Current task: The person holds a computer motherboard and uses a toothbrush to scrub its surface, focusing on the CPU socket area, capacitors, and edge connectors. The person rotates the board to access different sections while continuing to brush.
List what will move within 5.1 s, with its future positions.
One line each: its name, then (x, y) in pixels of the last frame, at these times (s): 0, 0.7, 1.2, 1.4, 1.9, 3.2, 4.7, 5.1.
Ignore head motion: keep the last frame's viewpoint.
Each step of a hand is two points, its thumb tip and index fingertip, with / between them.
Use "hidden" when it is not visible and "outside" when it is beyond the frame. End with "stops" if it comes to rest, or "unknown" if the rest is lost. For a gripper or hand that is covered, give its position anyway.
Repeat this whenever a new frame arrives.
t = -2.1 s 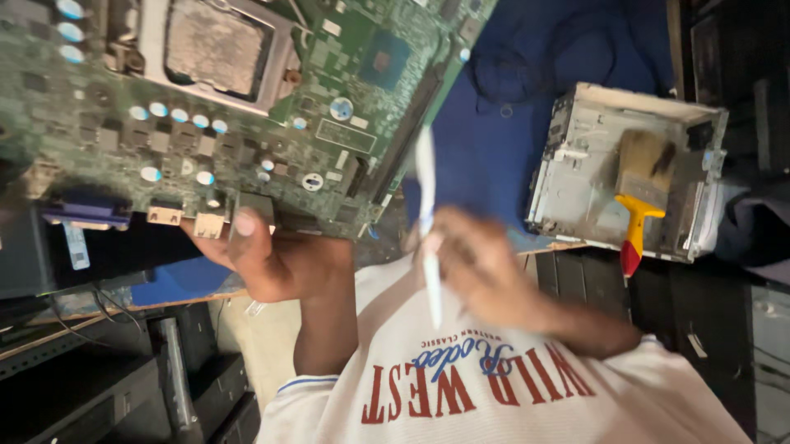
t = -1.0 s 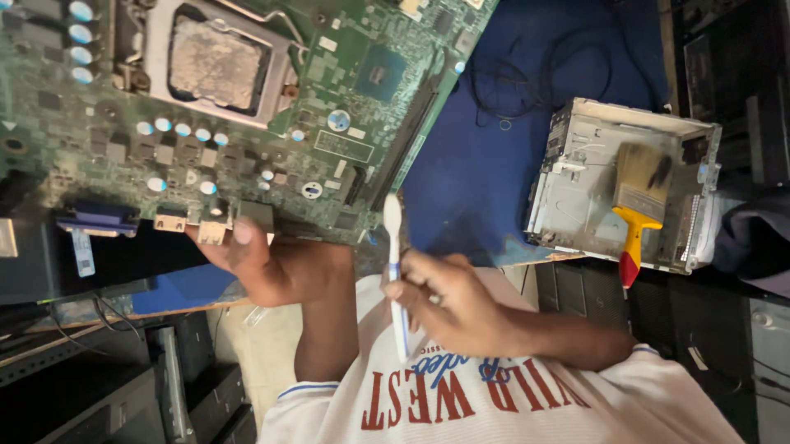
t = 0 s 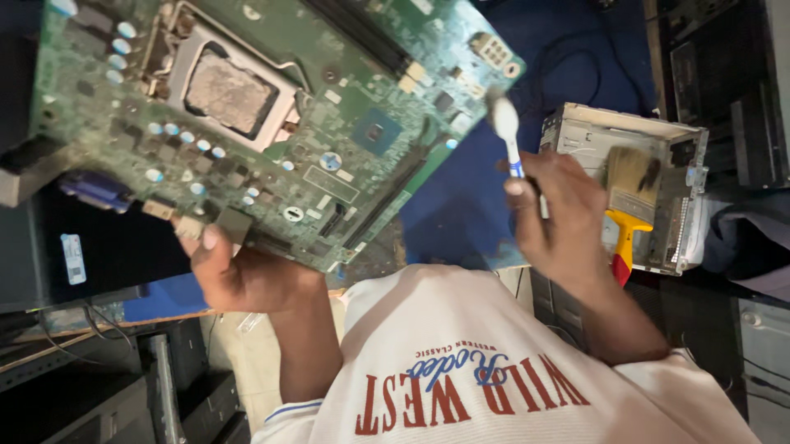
green computer motherboard: (281, 99) (288, 101) (330, 127) (346, 131) (309, 124) (313, 120) (317, 115) (304, 110)
white and blue toothbrush: (516, 166) (523, 149) (598, 133) (573, 126) (503, 162) (549, 139) (519, 142) (536, 152)
left hand: (214, 236)/(198, 183) (216, 238)/(182, 183) (234, 244)/(211, 187) (248, 248)/(223, 184) (260, 262)/(194, 225) (258, 264)/(192, 217) (265, 248)/(199, 203) (245, 245)/(195, 195)
right hand: (520, 178)/(514, 165) (536, 154)/(530, 139) (611, 127)/(611, 117) (583, 142)/(586, 121) (516, 184)/(515, 167) (556, 146)/(556, 133) (530, 158)/(539, 150) (545, 160)/(551, 158)

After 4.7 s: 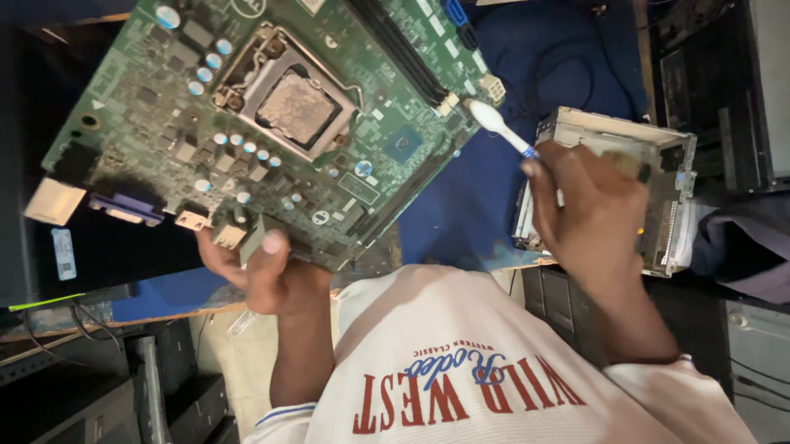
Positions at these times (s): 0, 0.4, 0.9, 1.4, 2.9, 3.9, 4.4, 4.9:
green computer motherboard: (327, 113) (315, 108) (301, 105) (306, 106) (332, 122) (317, 117) (304, 97) (322, 112)
white and blue toothbrush: (525, 148) (541, 159) (515, 172) (526, 162) (534, 123) (531, 140) (512, 162) (489, 178)
left hand: (271, 243)/(206, 197) (251, 240)/(202, 189) (230, 230)/(201, 177) (235, 232)/(212, 183) (270, 251)/(213, 202) (251, 250)/(198, 204) (235, 239)/(184, 183) (238, 230)/(210, 171)
right hand: (536, 165)/(544, 157) (550, 166)/(555, 165) (519, 179)/(525, 173) (526, 175)/(529, 174) (550, 141)/(558, 125) (536, 154)/(538, 146) (516, 170)/(523, 164) (524, 180)/(525, 166)

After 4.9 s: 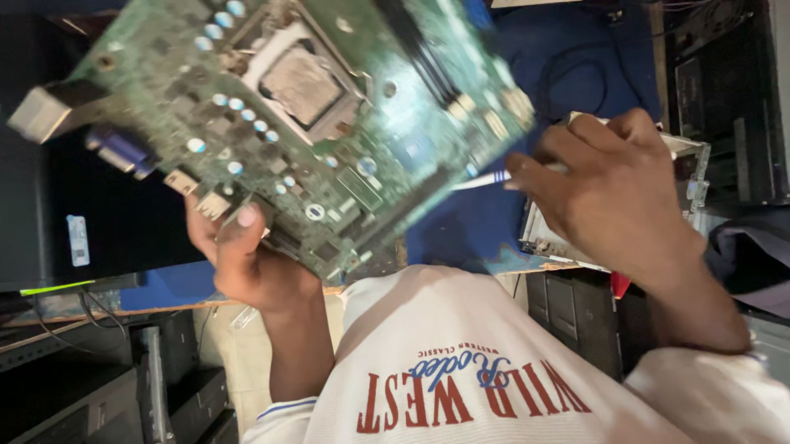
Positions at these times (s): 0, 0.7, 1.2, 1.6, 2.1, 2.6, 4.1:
green computer motherboard: (336, 105) (329, 101) (347, 124) (316, 113) (344, 113) (321, 109) (337, 115)
white and blue toothbrush: (500, 176) (503, 191) (522, 156) (512, 156) (508, 152) (540, 148) (554, 136)
left hand: (249, 220)/(222, 161) (270, 255)/(208, 208) (277, 263)/(212, 215) (280, 250)/(263, 248) (265, 250)/(200, 195) (251, 249)/(215, 209) (273, 257)/(203, 209)
right hand: (536, 180)/(537, 165) (504, 201)/(508, 195) (528, 167)/(526, 165) (520, 166)/(521, 156) (515, 165)/(517, 156) (546, 154)/(545, 150) (557, 142)/(542, 155)

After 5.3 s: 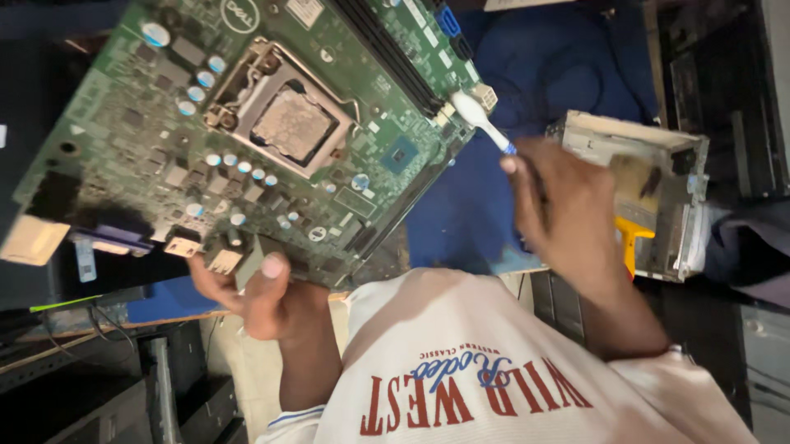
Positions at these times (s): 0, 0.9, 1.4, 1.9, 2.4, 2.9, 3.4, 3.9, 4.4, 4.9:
green computer motherboard: (323, 126) (351, 142) (337, 143) (331, 143) (329, 139) (331, 135) (333, 142) (358, 114) (350, 113) (345, 105)
white and blue toothbrush: (507, 147) (532, 160) (507, 158) (468, 208) (479, 177) (464, 204) (452, 248) (464, 198) (487, 171) (488, 182)
left hand: (271, 267)/(205, 221) (285, 271)/(224, 215) (349, 259)/(285, 224) (362, 262)/(301, 227) (361, 262)/(297, 234) (367, 254)/(299, 227) (363, 264)/(280, 235) (333, 227)/(278, 185) (325, 220)/(268, 180) (307, 218)/(250, 170)
right hand: (511, 158)/(516, 157) (529, 173)/(543, 158) (508, 169)/(530, 166) (487, 208)/(502, 198) (476, 210)/(497, 213) (476, 218)/(487, 206) (457, 233)/(465, 216) (468, 212)/(478, 192) (489, 169)/(498, 172) (488, 183)/(488, 186)

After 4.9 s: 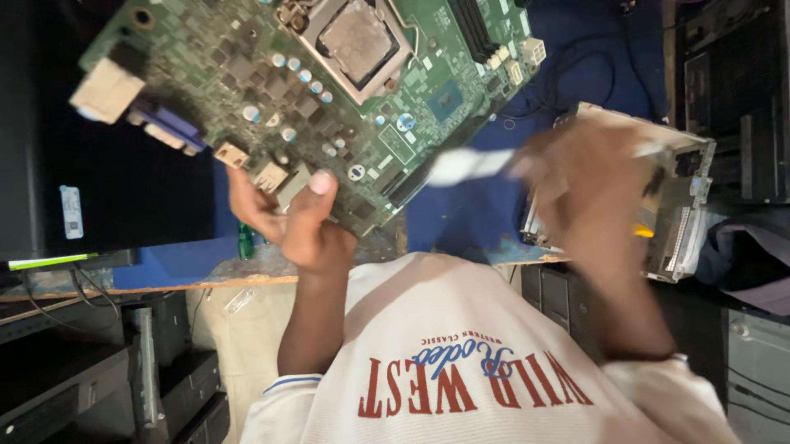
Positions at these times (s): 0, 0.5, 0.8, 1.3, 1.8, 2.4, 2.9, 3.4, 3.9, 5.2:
green computer motherboard: (370, 64) (390, 69) (418, 90) (434, 100) (378, 76) (377, 68) (375, 69) (384, 70) (372, 67) (388, 67)
white and blue toothbrush: (511, 162) (548, 144) (551, 137) (552, 127) (524, 191) (535, 175) (505, 186) (505, 190) (524, 179) (524, 181)
left hand: (321, 183)/(262, 127) (333, 170)/(292, 125) (365, 185)/(336, 137) (372, 183)/(354, 142) (327, 178)/(300, 138) (337, 177)/(308, 143) (334, 173)/(317, 149) (341, 173)/(303, 132) (336, 168)/(325, 160) (342, 163)/(316, 128)
right hand: (511, 163)/(511, 166) (534, 167)/(502, 157) (489, 145)/(489, 138) (559, 117)/(531, 115) (533, 194)/(520, 173) (526, 185)/(525, 161) (513, 192)/(512, 174) (522, 196)/(519, 183) (520, 189)/(529, 172) (527, 184)/(520, 186)

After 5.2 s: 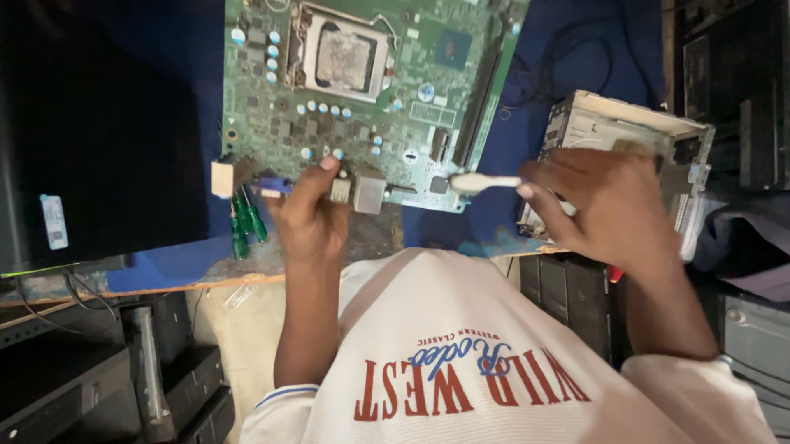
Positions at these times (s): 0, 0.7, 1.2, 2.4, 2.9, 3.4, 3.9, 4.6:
green computer motherboard: (373, 67) (377, 66) (380, 64) (331, 54) (311, 65) (317, 64) (303, 76) (298, 112)
white and blue toothbrush: (516, 181) (511, 192) (501, 189) (456, 186) (504, 161) (452, 203) (516, 163) (475, 201)
left hand: (330, 167)/(302, 132) (335, 163)/(314, 138) (340, 167)/(310, 129) (353, 170)/(364, 149) (356, 185)/(351, 143) (358, 190)/(363, 155) (356, 197)/(370, 163) (403, 231)/(423, 201)
right hand: (519, 184)/(512, 186) (520, 187)/(523, 182) (515, 197)/(525, 183) (474, 190)/(468, 184) (494, 176)/(487, 169) (477, 195)/(470, 190) (499, 182)/(493, 177) (483, 186)/(471, 196)

